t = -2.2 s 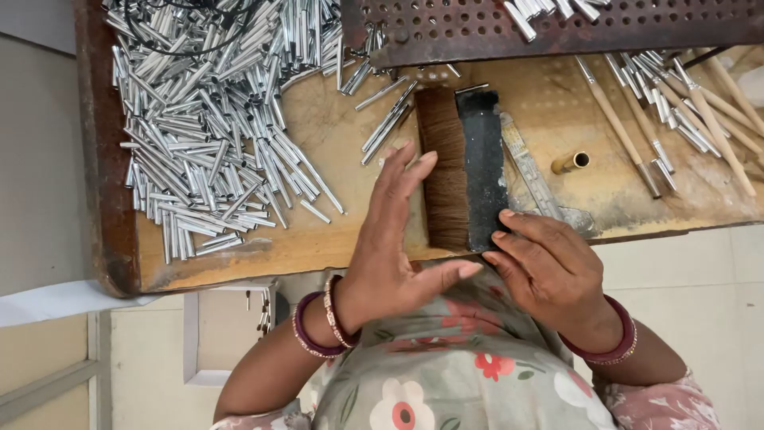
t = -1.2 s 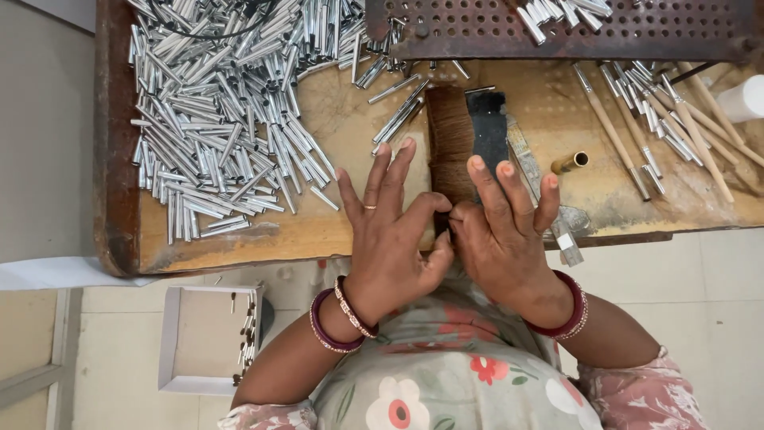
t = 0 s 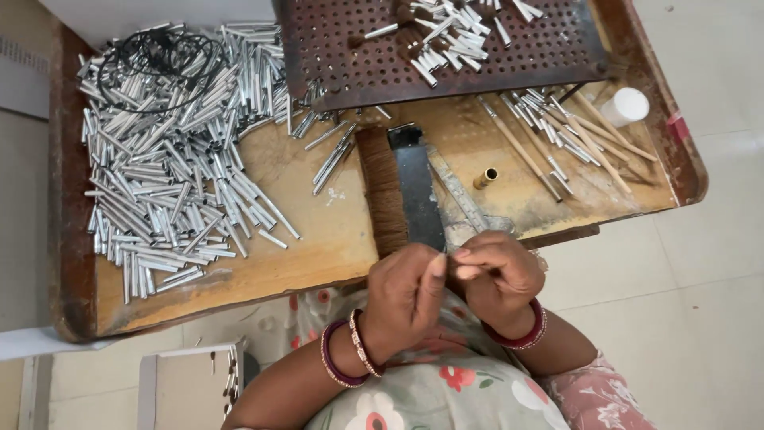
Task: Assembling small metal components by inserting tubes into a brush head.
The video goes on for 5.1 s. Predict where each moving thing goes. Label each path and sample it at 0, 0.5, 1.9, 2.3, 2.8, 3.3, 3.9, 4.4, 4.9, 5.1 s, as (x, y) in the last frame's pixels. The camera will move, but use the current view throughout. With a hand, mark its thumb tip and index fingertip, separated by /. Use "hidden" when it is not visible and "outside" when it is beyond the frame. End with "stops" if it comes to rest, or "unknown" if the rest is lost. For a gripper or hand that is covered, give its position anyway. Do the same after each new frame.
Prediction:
small brass tube mould: (485, 178) hidden (501, 168) (503, 165) (504, 170) (495, 170) stops
tuft of brown bristles: (450, 256) (502, 166) (499, 174) (500, 170) (499, 175) (498, 173) (504, 225) (491, 239) (445, 244) (447, 255)
left hand: (436, 261)/(432, 272) (498, 178)/(506, 107) (344, 229)/(332, 222) (339, 221)/(312, 208) (341, 210)/(317, 196) (343, 222)/(321, 208) (472, 226)/(477, 208) (486, 239)/(483, 248) (445, 254)/(443, 264) (443, 260)/(441, 270)
right hand: (459, 261)/(466, 255) (515, 161)/(513, 161) (476, 184)/(496, 168) (483, 184)/(494, 165) (478, 188)/(496, 175) (490, 179)/(501, 170) (535, 227)/(528, 220) (494, 248)/(499, 233) (455, 286)/(457, 236) (447, 267)/(454, 247)

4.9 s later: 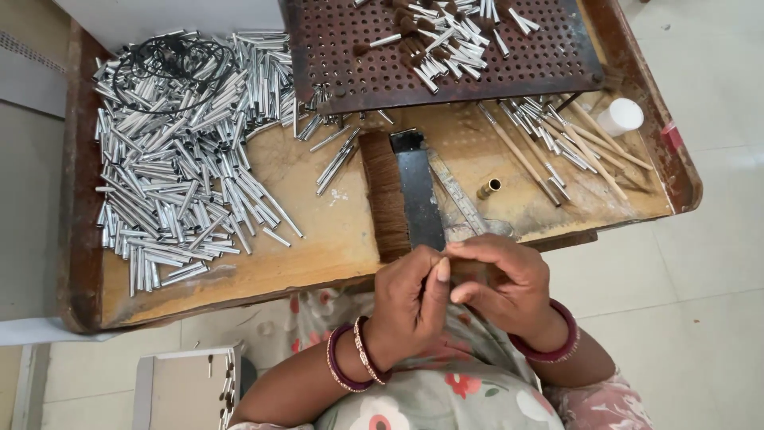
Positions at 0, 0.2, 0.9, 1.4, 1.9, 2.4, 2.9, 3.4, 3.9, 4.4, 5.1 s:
wooden stick with metal tip: (519, 155) (519, 155) (519, 155) (519, 155) (519, 155) (519, 155) (519, 155) (519, 155) (519, 155) (519, 155) (455, 245)
silver metal ferrule tube: hidden hidden hidden (398, 198) (452, 264) (451, 268) (445, 267) (446, 272) (473, 259) (386, 224) (380, 216)
tuft of brown bristles: (445, 254) (447, 267) (496, 232) (485, 240) (470, 266) (463, 268) hidden hidden hidden hidden hidden
left hand: (445, 264)/(442, 274) (443, 270)/(441, 281) (297, 107)/(295, 104) (384, 212)/(391, 193) (439, 268)/(446, 253) (439, 270)/(447, 256) (435, 268)/(436, 258) (442, 277)/(438, 262) (377, 242)/(386, 224) (393, 234)/(393, 221) (380, 224)/(382, 212)
right hand: (455, 297)/(457, 248) (447, 279)/(454, 259) (503, 228)/(506, 220) (495, 239)/(492, 234) (483, 264)/(476, 257) (461, 277)/(469, 260) (467, 281)/(472, 254) (485, 355)/(489, 246) (489, 257)/(490, 245) (514, 156)/(531, 140) (480, 254)/(487, 246)

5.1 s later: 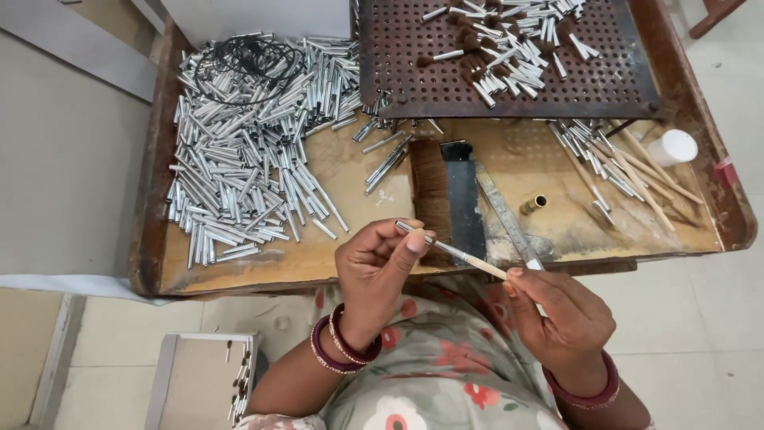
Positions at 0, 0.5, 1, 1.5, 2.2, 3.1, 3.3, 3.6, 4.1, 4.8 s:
wooden stick with metal tip: (487, 268) (552, 211) (565, 190) stops
silver metal ferrule tube: (414, 232) (430, 247) (487, 296) (476, 302) (486, 295) (548, 314) (544, 324) (542, 324) hidden hidden
left hand: (415, 239)/(416, 228) (434, 254)/(432, 248) (473, 294)/(476, 281) (459, 280)/(459, 285) (458, 283)/(462, 275) (511, 359)/(493, 338) (503, 349)/(492, 327) (504, 342)/(489, 327) (478, 334)/(477, 313) (383, 258)/(359, 224)
right hand: (510, 279)/(518, 272) (561, 239)/(565, 228) (487, 303)/(494, 284) (475, 308)/(486, 297) (483, 303)/(494, 292) (558, 321)/(561, 315) (557, 332)/(554, 322) (553, 329)/(550, 322) (551, 81)/(551, 65) (436, 273)/(437, 263)

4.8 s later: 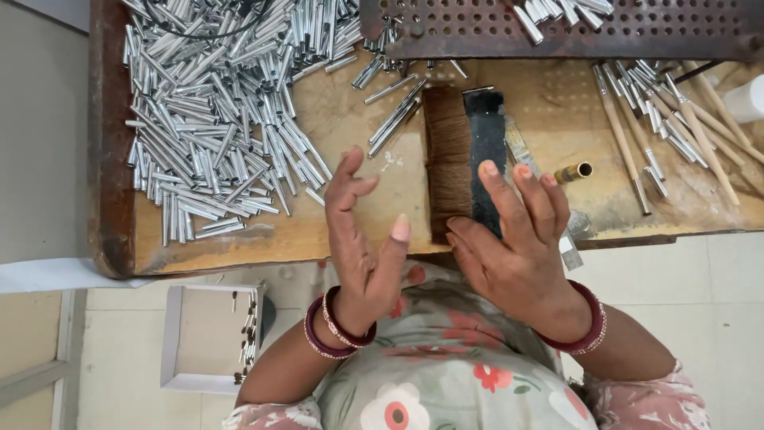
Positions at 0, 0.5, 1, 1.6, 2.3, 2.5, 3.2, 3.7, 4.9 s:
small brass tube mould: (574, 172) (574, 172) (574, 172) (574, 172) (574, 172) (574, 172) (590, 161) (594, 158) (611, 155)
tuft of brown bristles: hidden (451, 224) (502, 262) (612, 208) (600, 168) (599, 162) (583, 160) (589, 157) (588, 237)
left hand: (391, 224)/(362, 179) (447, 237)/(446, 221) (492, 274)/(476, 272) (480, 223)/(462, 200) (563, 179)/(624, 111) (570, 177)/(637, 91) (403, 197)/(403, 204) (411, 187)/(400, 176) (573, 232)/(568, 241)
right hand: (453, 235)/(455, 224) (461, 219)/(473, 219) (511, 270)/(518, 268) (635, 212)/(624, 214) (601, 172)/(605, 162) (578, 211)/(620, 145) (565, 163)/(590, 150) (564, 165)/(589, 157) (617, 246)/(601, 231)

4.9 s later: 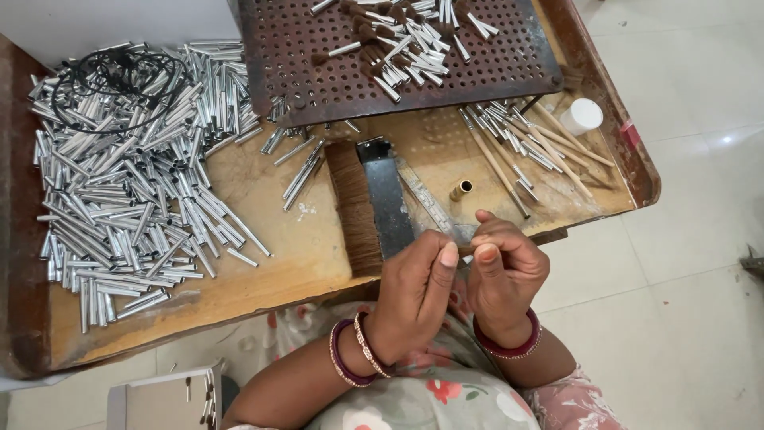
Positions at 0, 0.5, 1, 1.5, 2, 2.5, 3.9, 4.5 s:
wooden stick with metal tip: (494, 164) (494, 164) (494, 164) (494, 164) (494, 164) (494, 164) (494, 164) (461, 224)
silver metal ferrule tube: hidden hidden hidden (345, 177) (433, 262) (434, 273) (416, 281) (346, 233)
tuft of brown bristles: (467, 251) (447, 264) (476, 242) (471, 250) (457, 260) (450, 273) hidden hidden
left hand: (451, 249)/(454, 258) (438, 261)/(443, 271) (241, 125)/(243, 126) (318, 204)/(339, 160) (423, 266)/(421, 257) (421, 273)/(420, 263) (413, 287)/(409, 264) (344, 242)/(349, 228)
right hand: (487, 252)/(479, 244) (443, 263)/(455, 255) (489, 234)/(491, 229) (484, 244)/(484, 238) (475, 259)/(466, 253) (464, 272)/(460, 263) (432, 294)/(430, 273) (473, 232)/(482, 225)

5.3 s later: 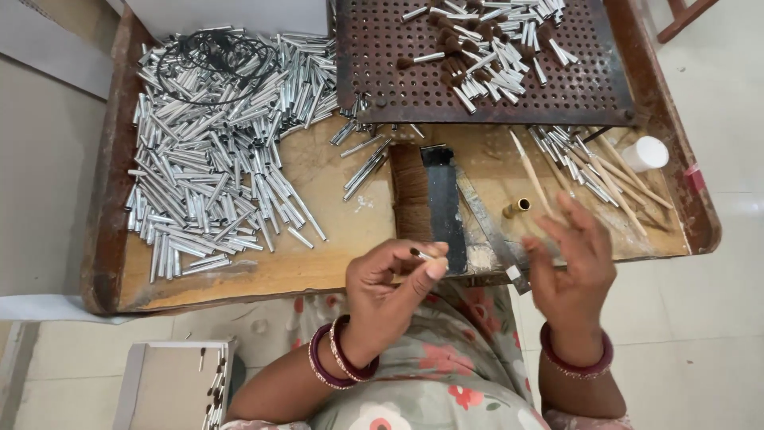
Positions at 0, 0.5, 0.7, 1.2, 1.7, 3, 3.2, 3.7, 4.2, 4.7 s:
silver metal ferrule tube: (431, 259) (468, 300) (464, 303) (470, 302) (480, 302) hidden hidden hidden hidden hidden
left hand: (437, 268)/(434, 259) (450, 289)/(454, 284) (447, 284)/(448, 285) (452, 296)/(459, 272) (487, 315)/(477, 304) (400, 234)/(392, 214) (414, 278)/(398, 213) (401, 283)/(381, 208) (387, 274)/(382, 239) (408, 275)/(406, 264)
right hand: (528, 232)/(542, 215) (469, 309)/(474, 290) (468, 311)/(472, 296) (464, 313)/(468, 299) (482, 320)/(495, 309) (554, 81)/(553, 64) (517, 109)/(523, 94) (438, 286)/(446, 269) (414, 261)/(423, 265) (425, 261)/(434, 260)

